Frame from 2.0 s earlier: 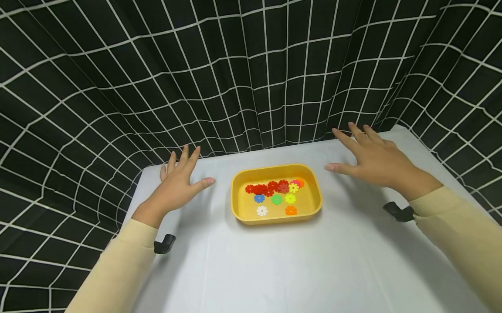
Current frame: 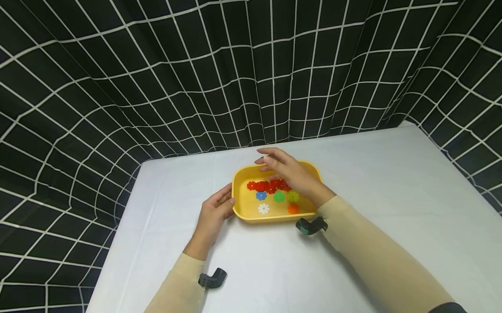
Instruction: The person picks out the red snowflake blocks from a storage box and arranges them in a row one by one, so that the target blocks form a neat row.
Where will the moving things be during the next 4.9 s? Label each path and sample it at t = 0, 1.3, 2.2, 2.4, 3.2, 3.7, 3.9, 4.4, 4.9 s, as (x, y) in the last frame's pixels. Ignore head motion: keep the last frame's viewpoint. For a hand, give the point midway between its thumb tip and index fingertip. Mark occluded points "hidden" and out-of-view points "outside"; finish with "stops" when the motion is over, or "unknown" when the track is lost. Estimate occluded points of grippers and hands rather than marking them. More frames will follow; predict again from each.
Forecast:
red snowflake block: (262, 186) (262, 186) (260, 185) (260, 183) (271, 174) (283, 169) (291, 167) (315, 163) (330, 171)
right hand: (265, 155) (261, 187) (263, 188) (263, 182) (276, 172) (291, 167) (298, 165) (321, 160) (336, 167)

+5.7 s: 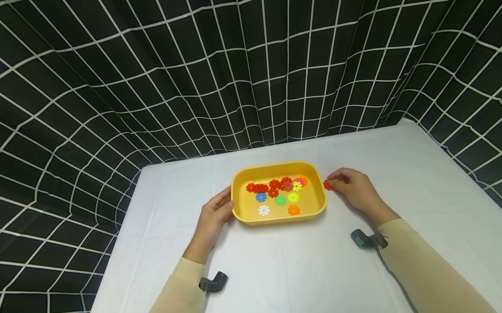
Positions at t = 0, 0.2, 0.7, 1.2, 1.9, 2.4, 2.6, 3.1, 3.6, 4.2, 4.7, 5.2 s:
right hand: (333, 181) (333, 181) (334, 181) (335, 174) (341, 160) (332, 155) (325, 154) (298, 156) (278, 156) (261, 157) (255, 164) (254, 181)

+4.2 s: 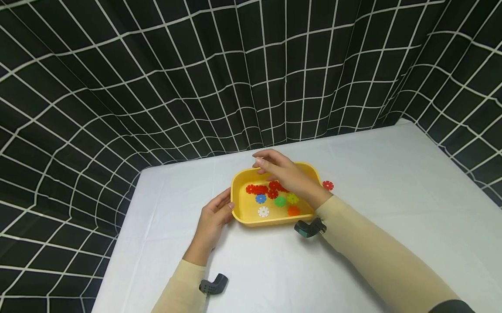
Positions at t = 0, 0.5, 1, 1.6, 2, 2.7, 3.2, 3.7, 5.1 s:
red snowflake block: hidden hidden hidden (258, 190) (257, 190) (257, 190) (259, 191) (252, 202) (251, 196)
right hand: (260, 158) (254, 166) (253, 182) (258, 192) stops

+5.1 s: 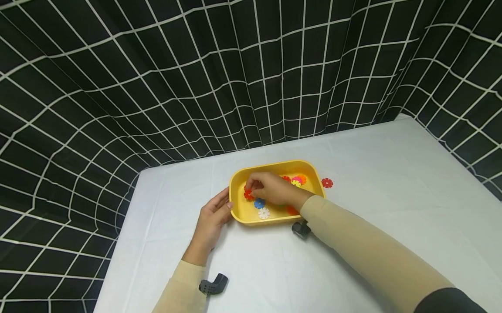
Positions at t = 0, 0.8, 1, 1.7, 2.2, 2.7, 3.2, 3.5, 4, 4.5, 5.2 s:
red snowflake block: (249, 195) (252, 185) (256, 183) (268, 181) (276, 179) (293, 173) (318, 169) (332, 171) (338, 178) stops
right hand: (253, 193) (256, 183) (261, 180) (274, 179) (283, 178) (301, 172) (326, 167) (340, 168) (346, 173) stops

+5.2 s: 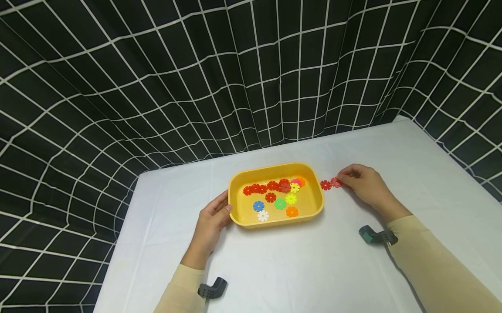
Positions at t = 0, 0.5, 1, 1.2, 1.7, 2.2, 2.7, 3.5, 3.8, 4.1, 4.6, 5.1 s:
right hand: (343, 175) (344, 175) (343, 170) (343, 166) (339, 157) (327, 154) (303, 152) (279, 164) (279, 173) (282, 183) (286, 186) (283, 180)

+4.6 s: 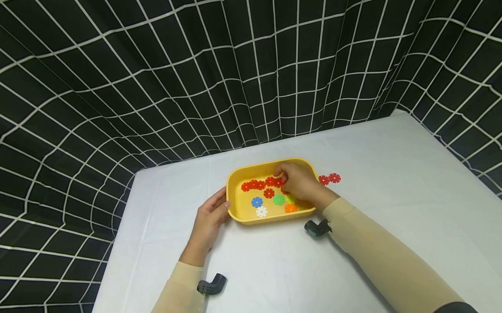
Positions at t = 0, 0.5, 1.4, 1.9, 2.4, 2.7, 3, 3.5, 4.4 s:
red snowflake block: (269, 193) (269, 193) (269, 193) (267, 197) (268, 196) (266, 194) (265, 187) (265, 183) (273, 178)
right hand: (284, 182) (281, 177) (270, 190) (270, 194) (269, 196) (270, 194) (271, 187) (271, 181) (281, 177)

